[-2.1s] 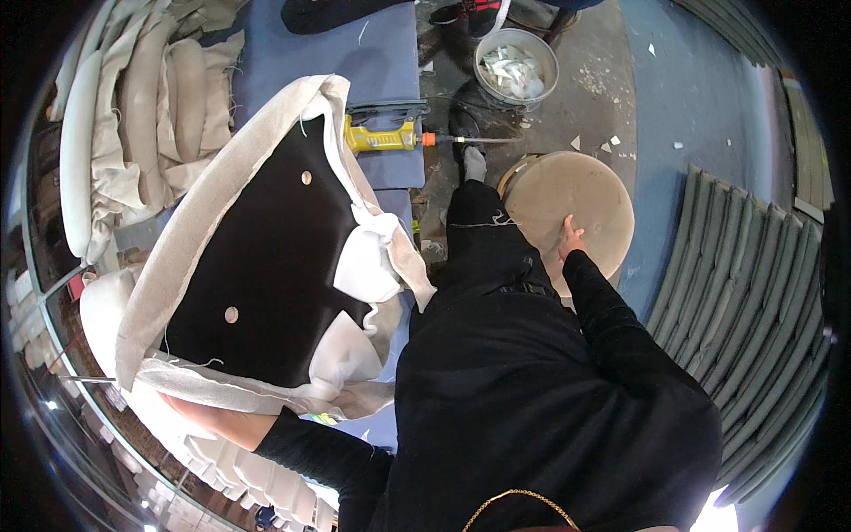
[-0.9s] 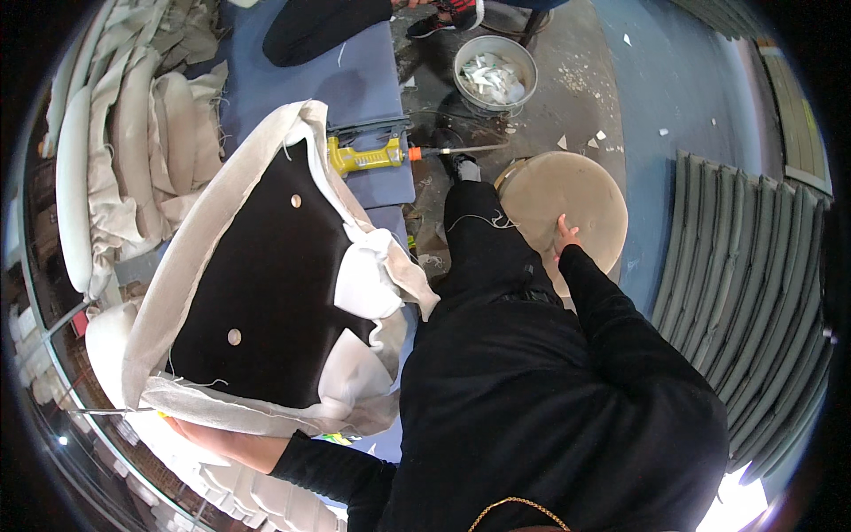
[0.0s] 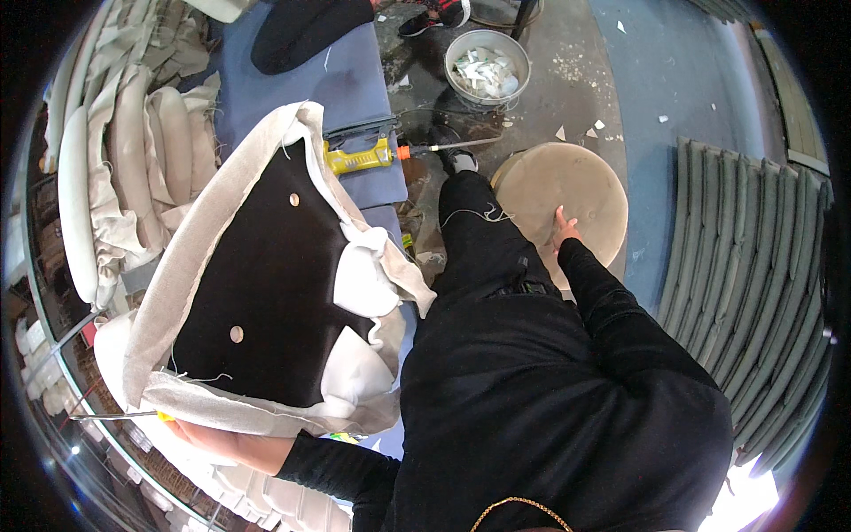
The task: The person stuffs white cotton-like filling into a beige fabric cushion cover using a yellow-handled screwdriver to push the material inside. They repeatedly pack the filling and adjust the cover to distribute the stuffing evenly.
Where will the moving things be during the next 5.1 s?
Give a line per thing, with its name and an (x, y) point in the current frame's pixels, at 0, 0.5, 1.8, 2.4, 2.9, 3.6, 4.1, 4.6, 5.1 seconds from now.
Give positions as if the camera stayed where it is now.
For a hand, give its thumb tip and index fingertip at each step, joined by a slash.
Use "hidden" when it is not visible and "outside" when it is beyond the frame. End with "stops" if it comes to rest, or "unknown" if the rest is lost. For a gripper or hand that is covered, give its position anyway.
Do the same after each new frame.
beige fabric-covered chair cushion: (263, 277) (264, 281) (279, 300) (279, 307) (300, 320) (283, 308) (233, 344) (257, 376) (284, 376)
yellow-handled screwdriver: (149, 414) (151, 420) hidden (108, 393) (136, 434) (171, 412) (200, 394) (214, 390) (217, 370)
small tuft of white filling: hidden hidden hidden hidden hidden hidden (210, 380) (225, 382) (228, 366)
left hand: (160, 397)/(159, 382) (162, 395)/(158, 382) (162, 364)/(160, 352) (154, 382)/(153, 374) (206, 427)/(203, 421) (204, 410)/(201, 405) (208, 380)/(215, 381) (225, 383)/(227, 383) (226, 370)/(231, 373)
right hand: (557, 244)/(561, 203) (559, 247)/(563, 204) (556, 180)/(566, 185) (560, 199)/(568, 206) (561, 188)/(577, 191) (547, 173)/(551, 168) (405, 166)/(410, 165) (239, 392)/(171, 375) (276, 333)/(210, 350)

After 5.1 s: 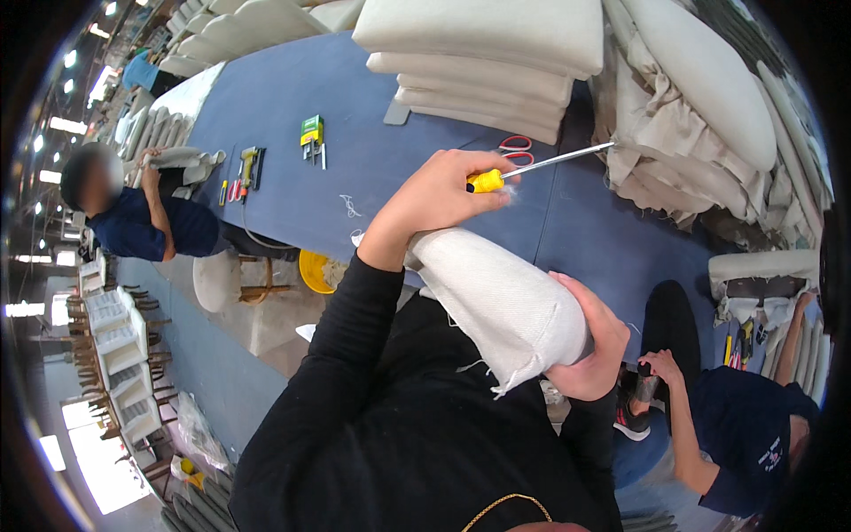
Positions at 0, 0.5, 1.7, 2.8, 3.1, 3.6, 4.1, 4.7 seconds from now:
beige fabric-covered chair cushion: (492, 303) (463, 288) (527, 236) (453, 209) (458, 204) (476, 199) (481, 199) (473, 193)
yellow-handled screwdriver: (512, 173) (513, 152) (506, 108) (488, 161) (475, 187) (483, 214) (487, 218) (479, 213)
small tuft of white filling: (511, 194) (515, 183) (553, 135) (498, 175) (508, 181) (561, 192) (564, 196) hidden
left hand: (509, 195)/(498, 181) (506, 180)/(499, 168) (537, 139)/(527, 138) (483, 180)/(477, 166) (469, 205)/(465, 193) (468, 229)/(473, 214) (465, 225)/(471, 220) (462, 219)/(467, 218)
right hand: (532, 348)/(558, 278) (490, 370)/(543, 295) (557, 257)/(589, 216) (496, 136)/(512, 139) (512, 159)/(530, 150) (549, 150)/(557, 150) (549, 156)/(554, 147) (540, 184)/(543, 166)

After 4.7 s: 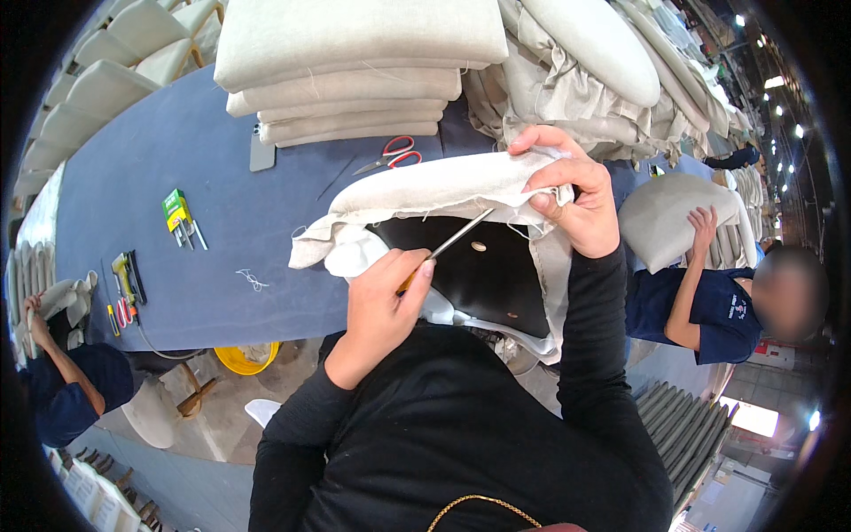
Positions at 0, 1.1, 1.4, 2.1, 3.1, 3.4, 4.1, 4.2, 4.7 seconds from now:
beige fabric-covered chair cushion: (452, 242) (452, 245) (455, 266) (448, 333) (439, 344) (433, 335) (457, 374) stops
yellow-handled screwdriver: (439, 250) (431, 259) (416, 323) (398, 399) (387, 417) (394, 408) (330, 237) (397, 208) (429, 229)
wad of white filling: hidden hidden hidden hidden hidden hidden (485, 308) (458, 308) hidden
left hand: (426, 265)/(427, 260) (420, 275)/(421, 269) (405, 330)/(405, 324) (388, 405)/(396, 392) (381, 421)/(381, 415) (388, 414)/(390, 406) (371, 279)/(358, 265) (420, 238)/(406, 227) (455, 256)/(442, 256)
right hand: (522, 212)/(524, 194) (541, 215)/(520, 169) (537, 334)/(496, 208) (511, 407)/(488, 308) (506, 402)/(477, 317) (502, 403)/(471, 312) (492, 234)/(433, 220) (481, 212)/(427, 190) (425, 257)/(414, 240)

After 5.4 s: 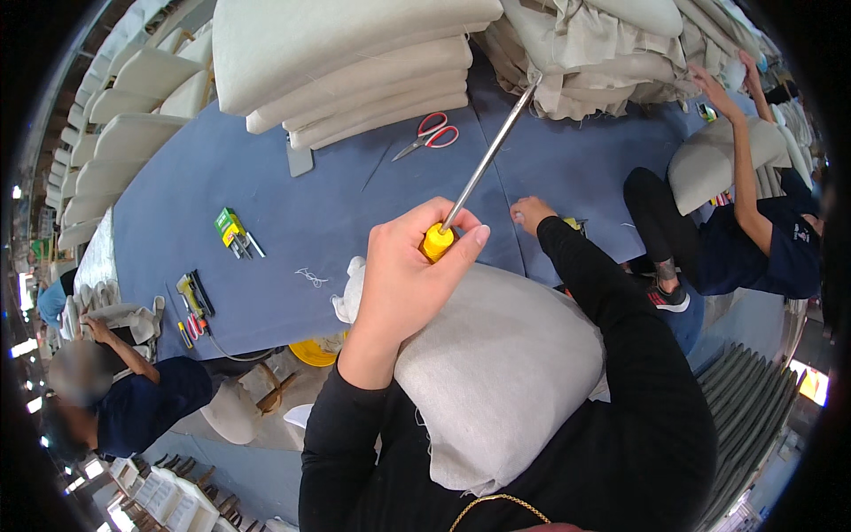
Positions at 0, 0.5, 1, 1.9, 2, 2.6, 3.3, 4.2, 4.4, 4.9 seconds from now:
beige fabric-covered chair cushion: (492, 359) (492, 359) (492, 359) (474, 324) (472, 321) (473, 269) (450, 239) (430, 208) (426, 208) (439, 206)
yellow-handled screwdriver: (455, 213) (469, 202) (458, 209) (490, 150) (484, 146) (469, 86) (520, 208) (459, 224) (462, 215) (455, 223)
wad of white filling: hidden (492, 200) (550, 148) hidden hidden hidden hidden hidden hidden hidden
small tuft of white filling: hidden hidden (485, 230) (479, 176) (477, 174) (480, 105) hidden (540, 169) stops
left hand: (482, 232)/(467, 235) (484, 213)/(465, 201) (472, 240)/(462, 242) (465, 177)/(469, 162) (461, 173)/(465, 158) (453, 114)/(449, 96) (521, 226)/(504, 213) (448, 241)/(449, 232) (452, 234)/(453, 225) (445, 242)/(444, 233)
right hand: (516, 223)/(513, 213) (516, 162)/(476, 157) (556, 150)/(546, 135) (563, 244)/(550, 246) (575, 240)/(558, 242) (526, 324)/(547, 295) (534, 173)/(538, 157) (518, 124)/(536, 120) (516, 142)/(531, 132) (528, 122)/(530, 118)

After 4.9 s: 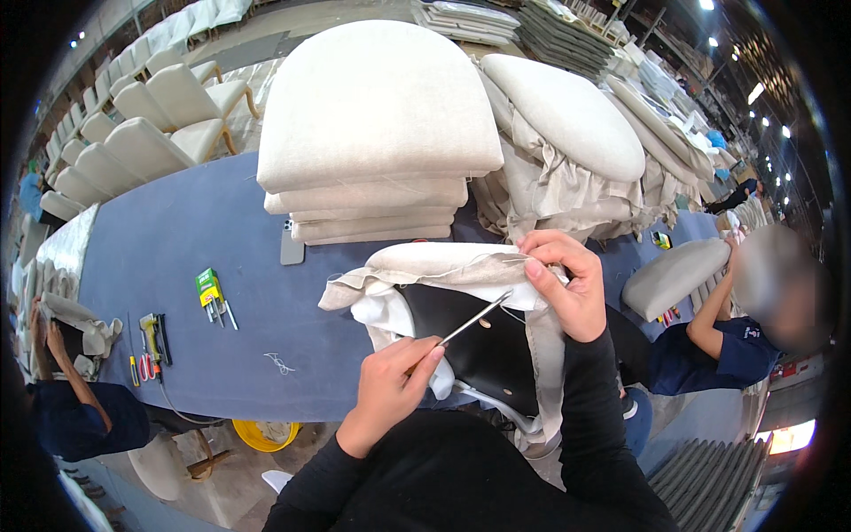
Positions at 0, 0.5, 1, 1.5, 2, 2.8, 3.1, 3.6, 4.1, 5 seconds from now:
beige fabric-covered chair cushion: (459, 319) (470, 320) (473, 334) (476, 354) (471, 376) (484, 365) (475, 339) (466, 336) (476, 342) (458, 387)
yellow-handled screwdriver: (449, 336) (447, 358) (441, 386) (440, 410) (428, 428) (418, 428) (435, 364) (460, 352) (436, 385) (419, 436)
left hand: (439, 350)/(438, 343) (439, 369)/(438, 362) (431, 392)/(434, 382) (431, 413)/(436, 404) (419, 430)/(423, 420) (409, 427)/(409, 424) (421, 380)/(421, 381) (448, 367)/(445, 363) (426, 392)/(423, 389) (411, 441)/(407, 433)
right hand: (525, 267)/(526, 265) (544, 353)/(536, 285) (533, 400)/(540, 335) (534, 428)/(544, 370) (528, 440)/(542, 393) (544, 416)/(555, 361) (540, 348)/(535, 325) (539, 294)/(534, 284) (516, 405)/(511, 315) (512, 441)/(498, 380)

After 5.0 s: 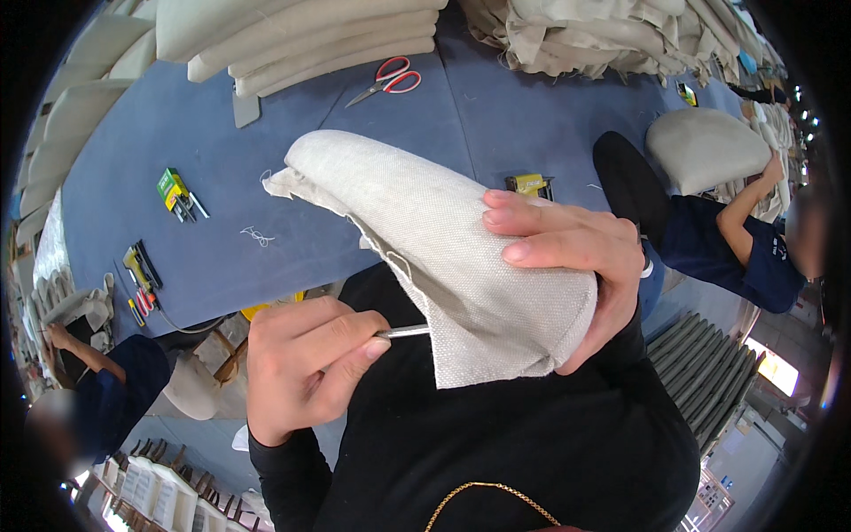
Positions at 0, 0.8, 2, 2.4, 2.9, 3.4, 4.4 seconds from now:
beige fabric-covered chair cushion: (445, 253) (441, 258) (433, 266) (434, 264) (433, 267) (439, 273) (542, 251)
yellow-handled screwdriver: (395, 332) (392, 359) (388, 359) (373, 356) (352, 370) (335, 381) (609, 158)
wad of white filling: (539, 202) (533, 220) (530, 227) (530, 217) (530, 224) (509, 264) hidden
left hand: (384, 341)/(378, 329) (385, 364)/(385, 349) (385, 362)/(383, 344) (368, 363)/(373, 344) (393, 370)/(392, 355) (327, 390)/(331, 380) (537, 209)/(580, 149)
right hand: (528, 336)/(508, 252) (528, 383)/(499, 270) (515, 389)/(491, 275) (526, 385)/(525, 279) (523, 379)/(547, 267) (517, 389)/(516, 359) (661, 145)/(600, 125)

